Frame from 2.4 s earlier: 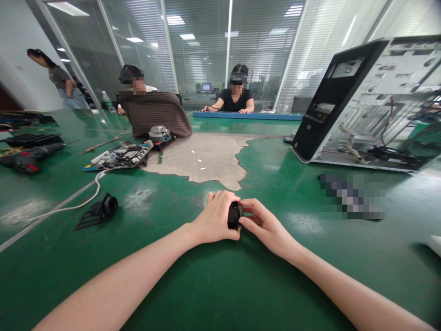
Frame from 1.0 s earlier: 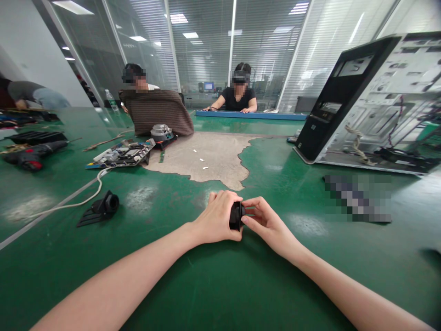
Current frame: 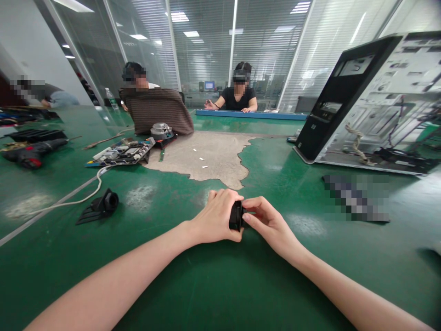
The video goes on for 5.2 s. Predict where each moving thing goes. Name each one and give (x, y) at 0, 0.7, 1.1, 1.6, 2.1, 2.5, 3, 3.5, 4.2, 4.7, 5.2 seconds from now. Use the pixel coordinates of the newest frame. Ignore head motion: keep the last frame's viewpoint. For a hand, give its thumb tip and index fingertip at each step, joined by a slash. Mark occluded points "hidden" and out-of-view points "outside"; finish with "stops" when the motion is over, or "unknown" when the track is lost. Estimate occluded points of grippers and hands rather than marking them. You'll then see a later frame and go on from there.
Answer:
right hand: (245, 214)/(244, 209) (243, 213)/(241, 206) (243, 215)/(246, 211) (244, 216)/(247, 211) (244, 225)/(247, 212) (243, 219)/(245, 210) (242, 214)/(242, 207) (242, 214)/(244, 208) (243, 223)/(245, 210) (242, 220)/(243, 209) (243, 218)/(243, 209)

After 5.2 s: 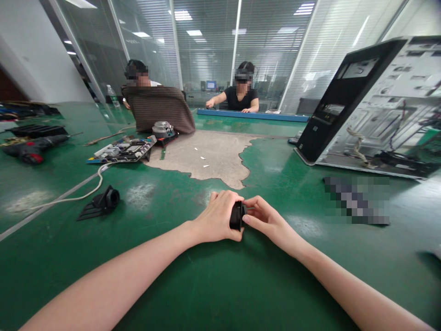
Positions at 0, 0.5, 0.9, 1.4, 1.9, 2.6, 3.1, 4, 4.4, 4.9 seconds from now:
black plastic housing: (236, 217) (236, 216) (236, 216) (236, 217) (235, 217) (233, 210) (231, 207) (246, 229) (245, 210) (239, 208)
black plastic ring nut: (243, 212) (244, 213) (244, 215) (244, 216) (244, 213) (247, 213) (246, 210) (258, 229) (254, 209) (245, 203)
left hand: (240, 230)/(244, 202) (239, 230)/(244, 203) (239, 231)/(244, 203) (239, 229)/(244, 203) (240, 231)/(244, 202) (240, 224)/(240, 199) (245, 224)/(238, 200) (268, 258)/(258, 206) (266, 227)/(255, 198) (253, 220)/(244, 195)
right hand: (244, 217)/(245, 208) (245, 213)/(245, 206) (247, 211)/(248, 209) (246, 213)/(248, 210) (245, 219)/(250, 212) (250, 213)/(249, 200) (247, 217)/(246, 205) (263, 231)/(255, 219) (257, 213)/(249, 199) (248, 204)/(242, 198)

